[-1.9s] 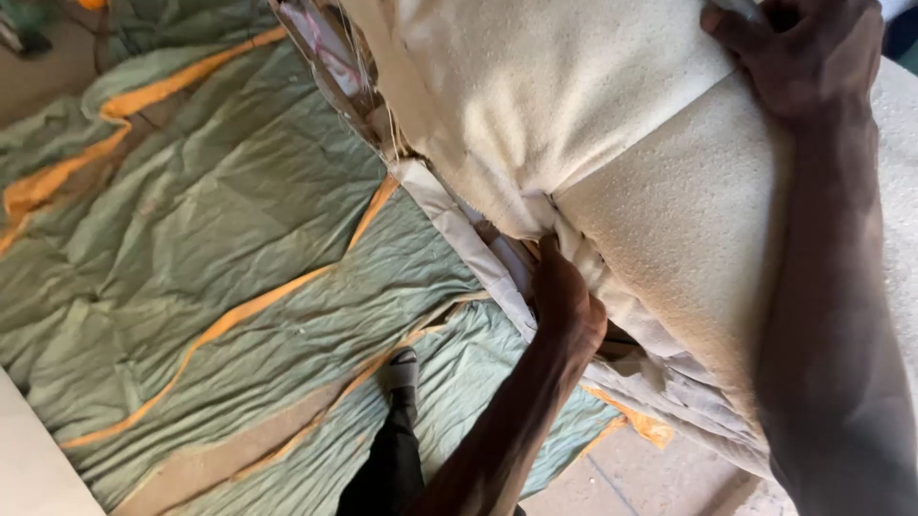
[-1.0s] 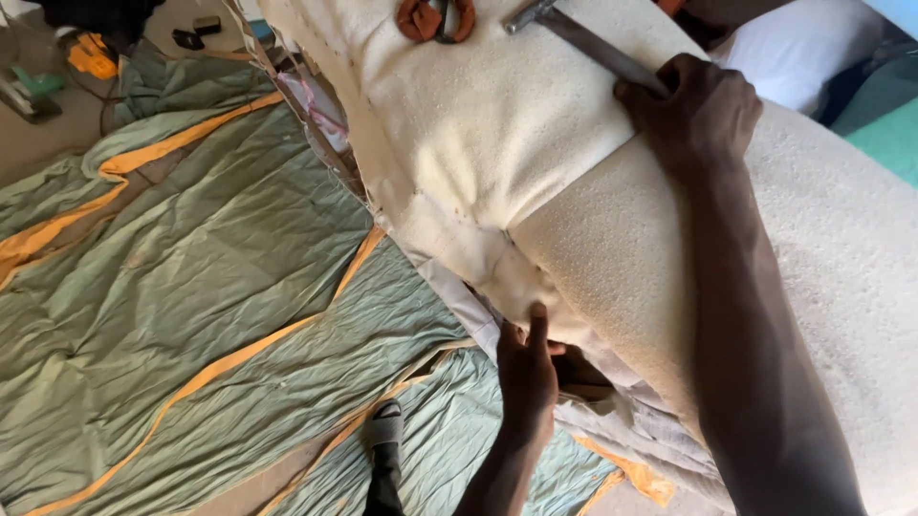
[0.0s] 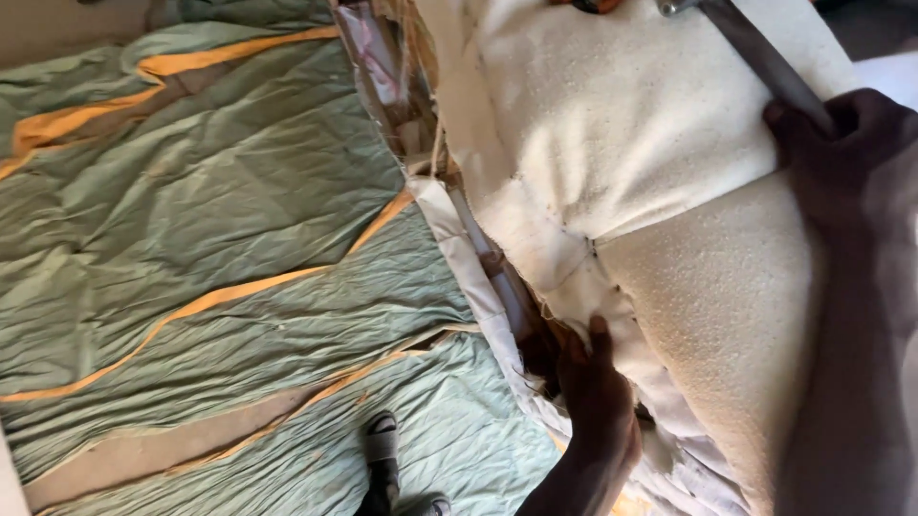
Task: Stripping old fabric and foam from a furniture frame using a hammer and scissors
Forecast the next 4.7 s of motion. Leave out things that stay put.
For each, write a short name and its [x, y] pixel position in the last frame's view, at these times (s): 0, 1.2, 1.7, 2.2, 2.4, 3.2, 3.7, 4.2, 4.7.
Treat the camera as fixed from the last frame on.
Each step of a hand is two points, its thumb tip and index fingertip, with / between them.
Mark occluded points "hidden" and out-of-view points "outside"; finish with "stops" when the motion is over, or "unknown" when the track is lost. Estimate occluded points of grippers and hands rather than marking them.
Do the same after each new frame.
metal hammer: [760, 60] hidden hidden hidden [790, 121] [805, 186] [802, 185] [811, 218] [414, 499]
cream upholstery fabric with cord: [617, 179] [622, 195] [623, 189] [638, 197] [645, 202] [642, 189] [622, 189] [651, 158] [667, 145]
left hand: [591, 318]/[577, 306] [590, 260]/[617, 267] [592, 244]/[595, 275] [599, 290]/[606, 310] [593, 289]/[593, 319] [677, 340]/[617, 358] [555, 303]/[515, 295] [583, 259]/[530, 269] [536, 273]/[607, 265]
right hand: [775, 110]/[816, 128] [776, 81]/[835, 128] unknown

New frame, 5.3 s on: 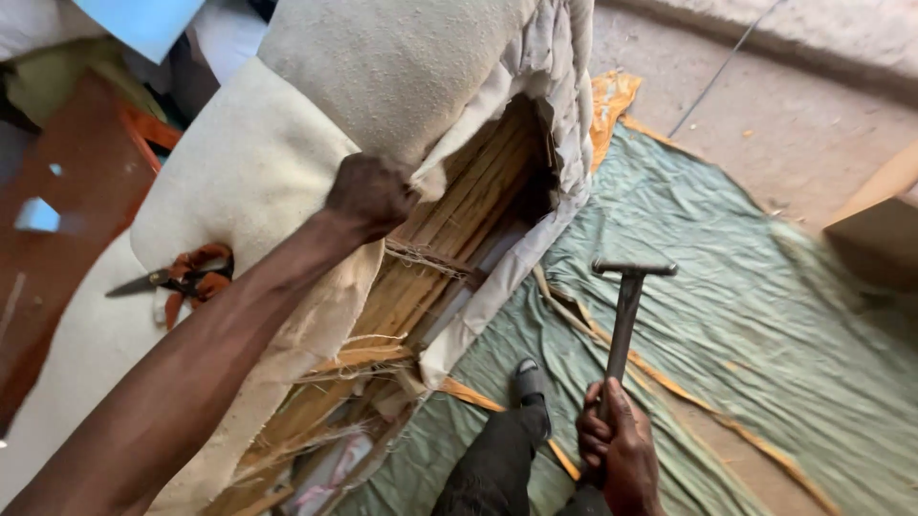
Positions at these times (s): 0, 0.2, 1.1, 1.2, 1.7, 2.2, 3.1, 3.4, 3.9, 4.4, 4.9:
metal hammer: [622, 333] [587, 312] [546, 377] [489, 350] [451, 291] [387, 250] [442, 272] [572, 350] [564, 362] [507, 353] [416, 272]
cream upholstery fabric with cord: [316, 165] [323, 158] [351, 161] [355, 159] [349, 161] [347, 153] [349, 145] [351, 139] [344, 142] [339, 142] [335, 136]
left hand: [414, 188]/[406, 206] [404, 174]/[387, 196] [388, 172]/[346, 200] [388, 172]/[344, 197] [385, 170]/[345, 199] [378, 163]/[345, 190] [376, 160]/[370, 173] [377, 156]/[355, 181] [374, 159]/[370, 175] [375, 159]/[369, 172] [369, 156]/[363, 167]
right hand: [610, 381]/[589, 402] [569, 342]/[546, 374] [520, 374]/[482, 366] [446, 362]/[411, 356] [444, 343]/[405, 346] [412, 322]/[380, 331] [450, 337]/[405, 333] [543, 357]/[498, 356] [535, 353]/[497, 345] [463, 340]/[428, 345] [443, 331]/[406, 333]

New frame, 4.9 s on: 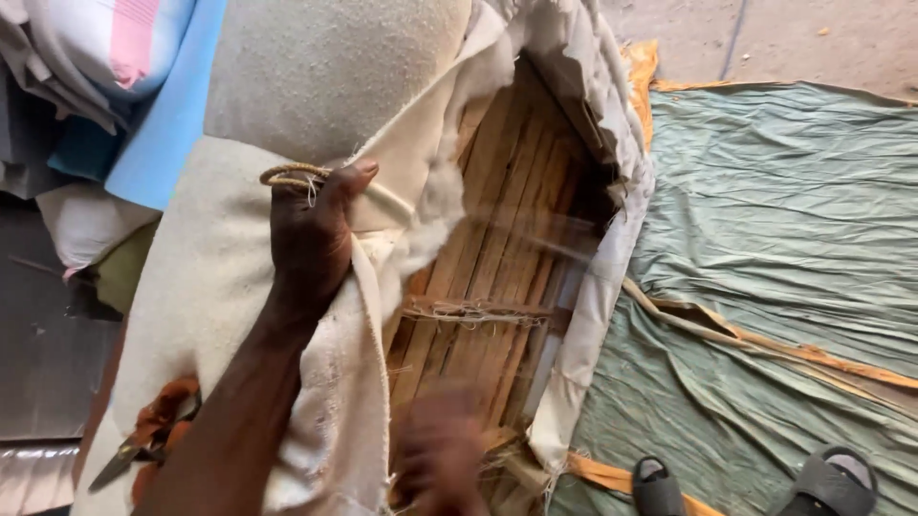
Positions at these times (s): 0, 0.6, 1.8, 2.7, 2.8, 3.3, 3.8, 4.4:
metal hammer: [495, 315] [577, 301] [457, 319] [502, 18] [453, 26] [306, 17] outside outside
cream upholstery fabric with cord: [308, 155] [319, 156] [304, 162] [374, 235] [387, 235] [415, 236] [355, 219] [338, 216]
left hand: [367, 168]/[363, 185] [363, 173]/[372, 163] [372, 173]/[376, 185] [603, 297]/[602, 332] [616, 296]/[612, 330] [542, 273]/[573, 283] [469, 234]/[565, 277] [421, 199]/[464, 242]
right hand: [566, 389]/[509, 408] [557, 386]/[525, 411] [488, 416]/[456, 443] [527, 85]/[613, 97] [470, 49]/[521, 26] outside [444, 142]/[488, 162] [471, 199]/[527, 214]

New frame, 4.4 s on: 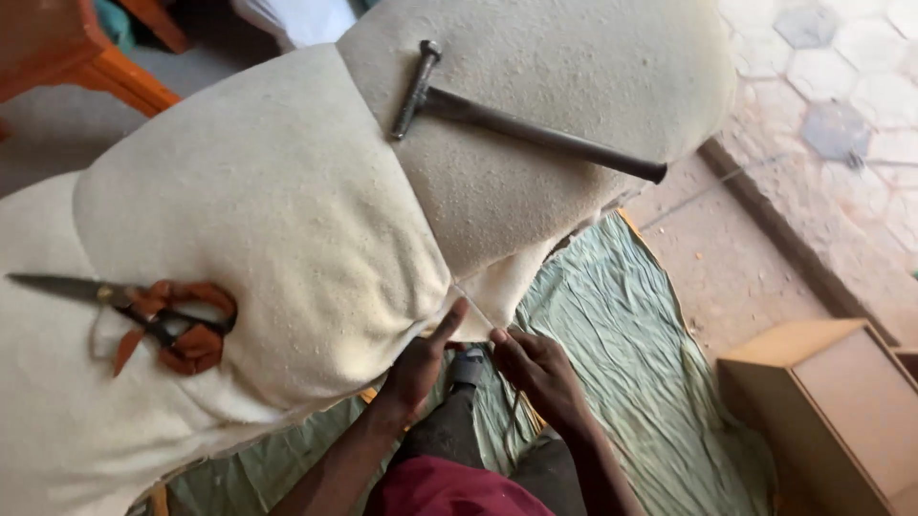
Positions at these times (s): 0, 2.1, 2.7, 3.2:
cream upholstery fabric with cord: [394, 244] [458, 264] [411, 264] [408, 258]
left hand: [464, 303]/[458, 327] [495, 422]/[459, 415] [518, 423]/[480, 419] [459, 340]/[466, 359]
right hand: [493, 334]/[513, 371] [574, 489]/[548, 508] [555, 398]/[536, 420] [471, 310]/[475, 351]

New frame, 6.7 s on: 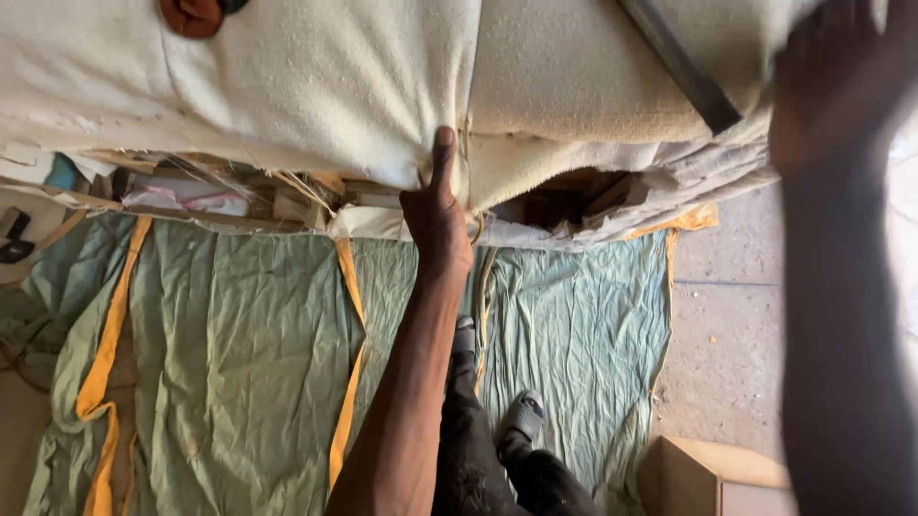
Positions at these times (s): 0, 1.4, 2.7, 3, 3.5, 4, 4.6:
metal hammer: [667, 50] [667, 50] [667, 50] [667, 50] [667, 50] outside [481, 333]
cream upholstery fabric with cord: [438, 93] [447, 102] [438, 100] [447, 91] [422, 42] [445, 62] [441, 63]
left hand: [448, 134]/[436, 204] [430, 19]/outside [417, 72]/[395, 5] [414, 65]/outside [419, 230]/[454, 146] [474, 177]/[466, 162] [456, 182]/[451, 186]

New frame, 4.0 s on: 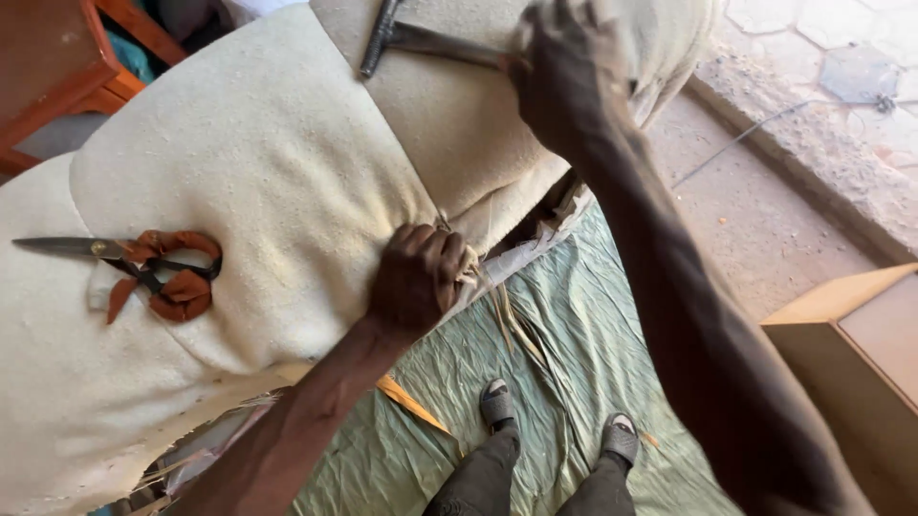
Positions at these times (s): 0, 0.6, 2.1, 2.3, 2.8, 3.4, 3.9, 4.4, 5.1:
metal hammer: [480, 54] [569, 371] [546, 391] [492, 339] [537, 354] [586, 412] [566, 401] [477, 330] [534, 342]
cream upholstery fabric with cord: [387, 193] [389, 198] [402, 232] [394, 233] [403, 218] [401, 220] [397, 222] [393, 218] [384, 208]
left hand: [471, 256]/[457, 250] [463, 272]/[460, 277] [492, 317]/[464, 290] [498, 318]/[447, 301] [482, 294]/[474, 294] [493, 296]/[474, 297] [482, 304]/[480, 285] [470, 306]/[469, 275] [481, 291]/[475, 277]
right hand: [502, 55]/[540, 12] [575, 384]/[551, 414] [538, 386]/[517, 395] [489, 348]/[481, 396] [528, 371]/[518, 409] [565, 390]/[549, 403] [545, 407]/[517, 395] [475, 370]/[492, 378] [536, 374]/[519, 405]

